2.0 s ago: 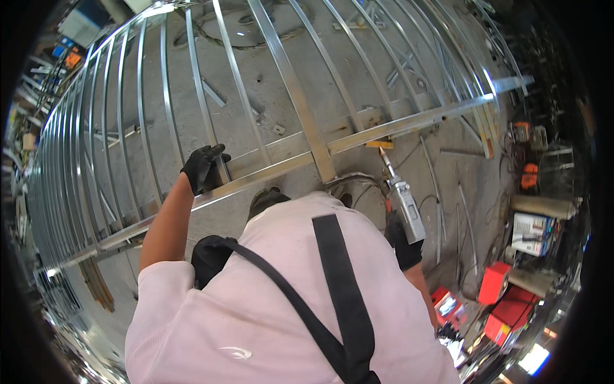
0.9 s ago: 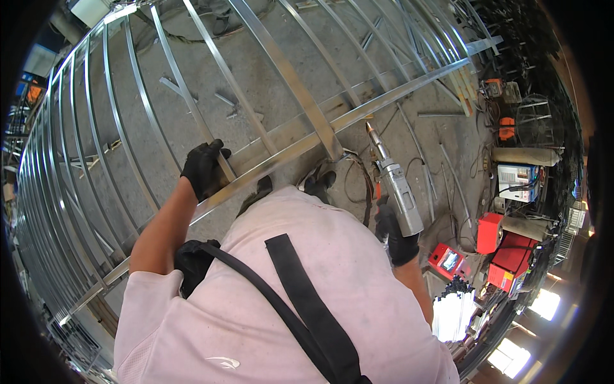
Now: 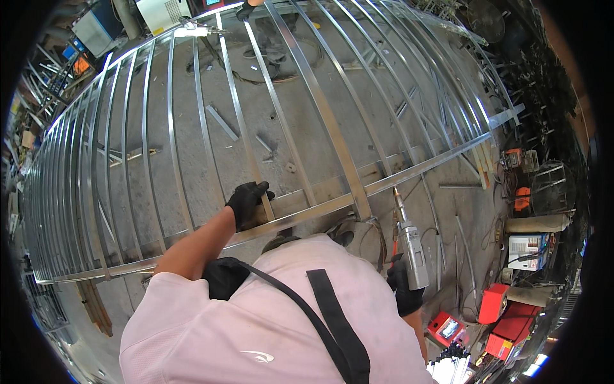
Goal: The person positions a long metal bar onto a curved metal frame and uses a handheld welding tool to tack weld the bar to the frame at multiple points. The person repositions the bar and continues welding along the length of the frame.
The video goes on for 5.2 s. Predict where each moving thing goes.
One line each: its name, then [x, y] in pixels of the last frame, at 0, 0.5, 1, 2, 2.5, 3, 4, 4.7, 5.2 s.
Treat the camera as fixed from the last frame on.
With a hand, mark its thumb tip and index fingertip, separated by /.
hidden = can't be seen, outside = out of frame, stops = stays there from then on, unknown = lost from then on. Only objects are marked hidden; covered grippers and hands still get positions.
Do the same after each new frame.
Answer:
silver handheld welding gun: [412, 246] [395, 249] [385, 239] [384, 240] [380, 239] [378, 237] [373, 236] stops
right hand: [395, 265]/[399, 256] [383, 271]/[391, 253] [373, 257]/[383, 239] [372, 259]/[382, 240] [369, 257]/[380, 235] [367, 253]/[377, 233] [364, 252]/[376, 229] stops

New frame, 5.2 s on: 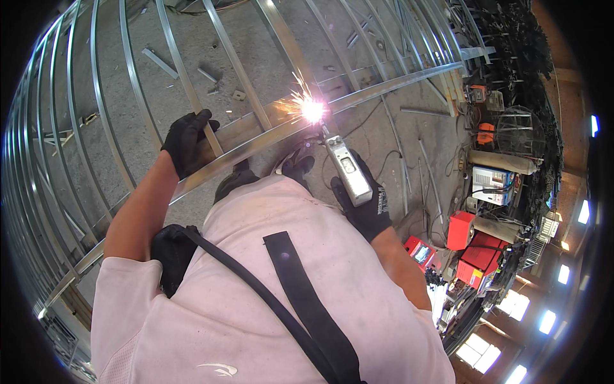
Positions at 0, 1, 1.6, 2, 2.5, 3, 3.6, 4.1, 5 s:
silver handheld welding gun: [343, 162] [344, 167] [346, 169] [346, 170] [346, 172] [347, 175] [358, 184] [342, 196] [309, 177]
left hand: [210, 127]/[212, 117] [212, 128]/[210, 116] [212, 124]/[213, 115] [207, 112]/[213, 122] [204, 111]/[212, 120] [203, 111]/[212, 118] [212, 129]/[213, 123] [214, 128]/[204, 125] [201, 112]/[183, 116]
right hand: [335, 182]/[347, 153] [336, 186]/[347, 160] [336, 190]/[350, 159] [336, 190]/[349, 160] [337, 191]/[347, 165] [335, 194]/[350, 165] [344, 205]/[357, 182] [329, 213]/[342, 194] [297, 190]/[313, 172]

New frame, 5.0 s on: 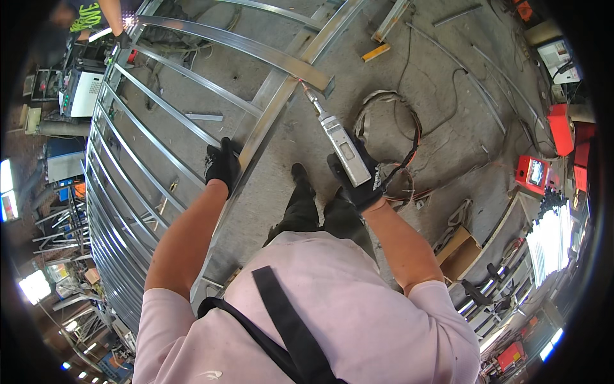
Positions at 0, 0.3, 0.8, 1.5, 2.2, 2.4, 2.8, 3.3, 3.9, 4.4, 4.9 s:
silver handheld welding gun: [341, 142] [339, 143] [338, 142] [336, 142] [330, 143] [329, 145] [328, 145] [326, 144] stops
right hand: [335, 161]/[341, 134] [333, 162]/[337, 138] [330, 159]/[337, 136] [328, 158]/[337, 132] [325, 161]/[337, 131] [324, 161]/[336, 132] [322, 161]/[336, 131] [321, 163]/[335, 132] [321, 160]/[335, 130] [319, 163]/[335, 131] [323, 156]/[337, 127]

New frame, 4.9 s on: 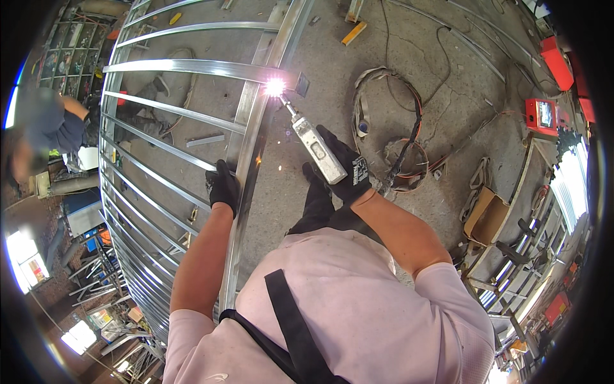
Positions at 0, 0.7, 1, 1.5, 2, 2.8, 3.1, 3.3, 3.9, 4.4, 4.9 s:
silver handheld welding gun: [313, 142] [314, 139] [315, 138] [335, 148] [345, 162] [355, 178] [349, 193] [344, 222] [325, 263] [320, 292] [244, 340]
left hand: [221, 160]/[221, 172] [222, 156]/[220, 167] [220, 155]/[220, 167] [226, 153]/[222, 166] [232, 157]/[223, 154] [246, 178]/[226, 171] [276, 254]/[260, 243] [280, 278]/[270, 272] [287, 307]/[286, 302] [249, 327]/[248, 321] [202, 316]/[202, 309]
right hand: [314, 159]/[319, 126] [314, 155]/[320, 125] [316, 159]/[321, 125] [333, 168]/[333, 140] [345, 180]/[343, 154] [358, 194]/[355, 171] [353, 213]/[347, 192] [351, 238]/[342, 221] [336, 276]/[326, 262] [328, 301]/[320, 290] [257, 350]/[252, 341]

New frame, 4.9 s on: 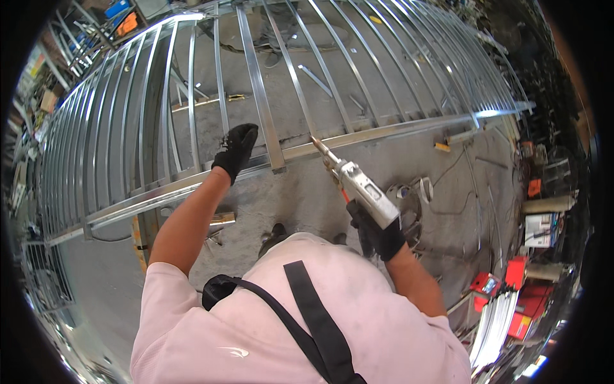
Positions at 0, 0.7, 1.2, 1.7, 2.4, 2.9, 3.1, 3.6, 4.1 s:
silver handheld welding gun: [362, 186] [381, 214] [349, 195] [337, 186] stops
left hand: [255, 132]/[256, 130] [276, 114]/[275, 104] [295, 104]/[310, 94] [297, 100]/[309, 92] [302, 100]/[308, 93] [303, 100]/[309, 93] stops
right hand: [356, 211]/[357, 198] [370, 230]/[375, 216] [344, 215]/[352, 193] [332, 203]/[336, 185] [327, 206]/[332, 185] [330, 198]/[332, 185] [331, 199]/[333, 183] stops

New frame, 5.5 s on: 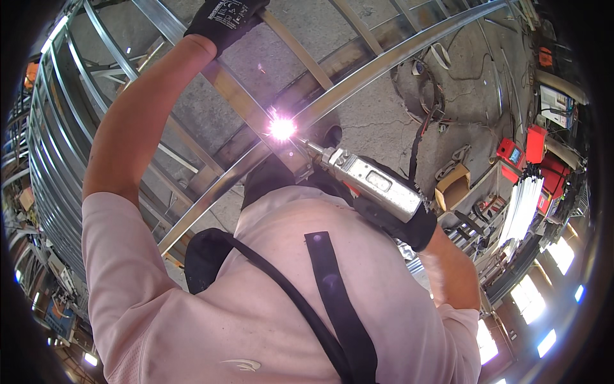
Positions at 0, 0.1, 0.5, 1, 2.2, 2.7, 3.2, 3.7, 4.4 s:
silver handheld welding gun: [365, 175] [365, 176] [365, 177] [366, 180] [368, 185] [373, 187] [401, 182] [426, 152] [382, 116]
left hand: [259, 0]/outside [259, 2]/outside [259, 6]/outside [259, 8]/outside [256, 16]/outside [255, 17]/outside [236, 51]/[234, 29] [385, 209]/[381, 175] [452, 186]/[450, 173]
right hand: [369, 211]/[361, 170] [371, 210]/[362, 171] [367, 208]/[361, 170] [367, 214]/[362, 172] [370, 218]/[366, 180] [369, 214]/[370, 173] [392, 203]/[401, 166] [420, 193]/[419, 157] [404, 150]/[386, 129]

